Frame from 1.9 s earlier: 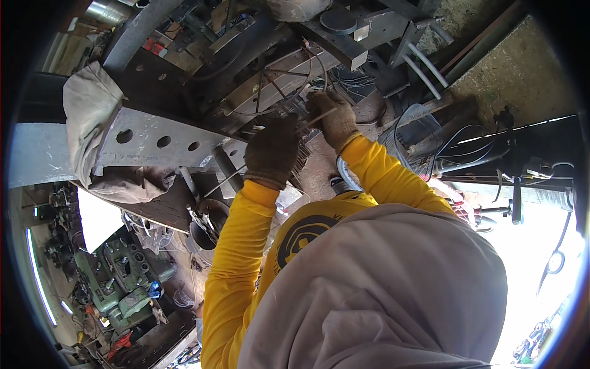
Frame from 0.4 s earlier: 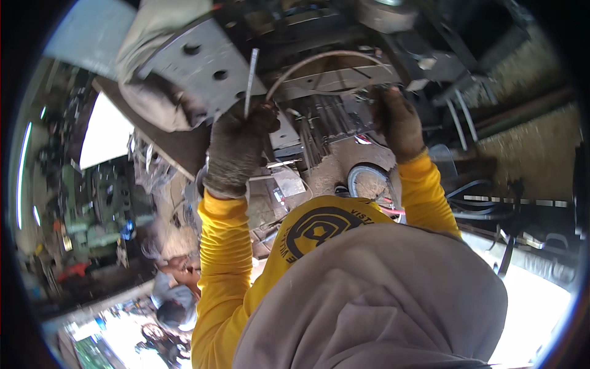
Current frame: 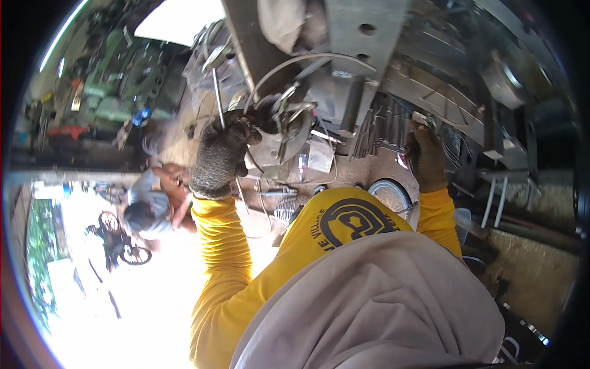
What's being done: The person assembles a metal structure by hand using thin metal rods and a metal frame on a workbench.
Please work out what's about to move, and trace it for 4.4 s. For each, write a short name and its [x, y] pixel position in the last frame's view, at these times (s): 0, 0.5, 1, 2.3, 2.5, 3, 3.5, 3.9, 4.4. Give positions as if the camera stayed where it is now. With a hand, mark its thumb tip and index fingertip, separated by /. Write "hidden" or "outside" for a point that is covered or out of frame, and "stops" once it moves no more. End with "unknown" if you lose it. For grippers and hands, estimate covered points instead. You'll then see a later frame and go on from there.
curved thin metal rod: [304, 57] [255, 89] hidden hidden hidden hidden hidden hidden hidden
thin shiny metal rod: [222, 120] [220, 137] hidden hidden hidden hidden hidden hidden hidden
curved thin metal rod: hidden hidden hidden [446, 174] [448, 174] [467, 147] [463, 137] [465, 137] [466, 130]
left hand: [243, 119]/[252, 118] [238, 143]/[241, 136] [234, 139]/[234, 135] [427, 74]/[420, 58] [430, 73]/[420, 57] [432, 73]/[418, 60] [430, 71]/[418, 59] [434, 77]/[424, 59] [435, 77]/[424, 65]
right hand: [421, 128]/[411, 126] [394, 143]/[390, 142] [389, 156]/[386, 153] [459, 183]/[468, 166] [460, 182]/[464, 167] [461, 168]/[452, 161] [432, 144]/[438, 131] [439, 156]/[445, 138] [449, 136]/[441, 132]

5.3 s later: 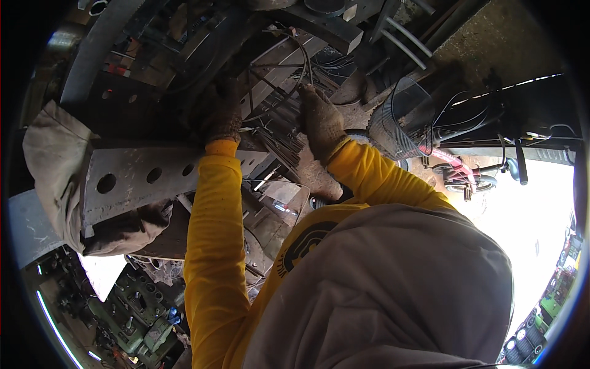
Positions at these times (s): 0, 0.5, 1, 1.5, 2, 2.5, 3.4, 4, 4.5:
curved thin metal rod: [307, 61] [305, 51] [300, 42] [303, 49] [303, 46] [309, 54] [322, 66] [327, 68] [317, 56]
left hand: [231, 78]/[218, 82] [232, 79]/[215, 81] [234, 79]/[220, 85] [231, 80]/[219, 83] [237, 82]/[224, 82] [302, 86]/[289, 79] [346, 137]/[333, 116] [342, 131]/[333, 114] [331, 134]/[330, 108]
right hand: [302, 90]/[295, 92] [294, 87]/[290, 81] [306, 69]/[296, 73] [285, 97]/[289, 86] [288, 81]/[289, 84] [304, 114]/[299, 97] [340, 100]/[326, 90] [338, 96]/[324, 91] [322, 51]/[295, 64]

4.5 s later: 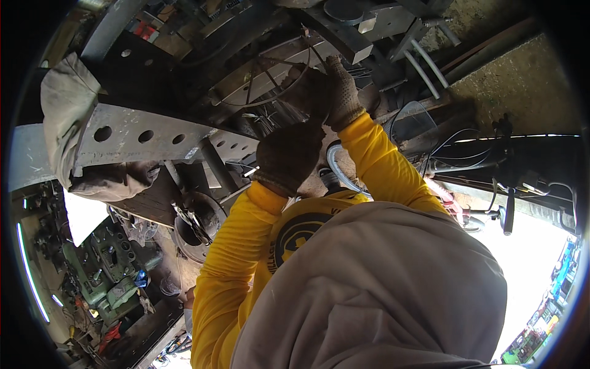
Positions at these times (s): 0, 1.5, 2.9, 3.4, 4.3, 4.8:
curved thin metal rod: [321, 59] [308, 49] [309, 46] [307, 45] [317, 57] [320, 62]
left hand: [316, 136]/[321, 111] [292, 111]/[304, 90] [290, 100]/[299, 79] [293, 94]/[301, 68] [284, 114]/[289, 101] [281, 124]/[294, 110]
right hand: [327, 56]/[298, 63] [321, 47]/[288, 57] [310, 65]/[294, 64] [308, 62]/[293, 63] [306, 97]/[300, 91] [307, 97]/[308, 82]

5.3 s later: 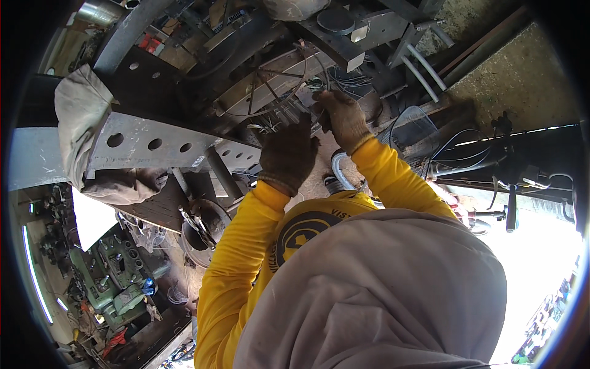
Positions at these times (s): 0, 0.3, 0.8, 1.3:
curved thin metal rod: [326, 78] [314, 71] [320, 76] [210, 179]
left hand: [316, 140]/[310, 116] [286, 128]/[286, 112] [309, 133]/[308, 118] [218, 209]/[208, 197]
right hand: [320, 100]/[313, 101] [300, 108]/[295, 104] [318, 100]/[313, 100] [257, 142]/[252, 143]

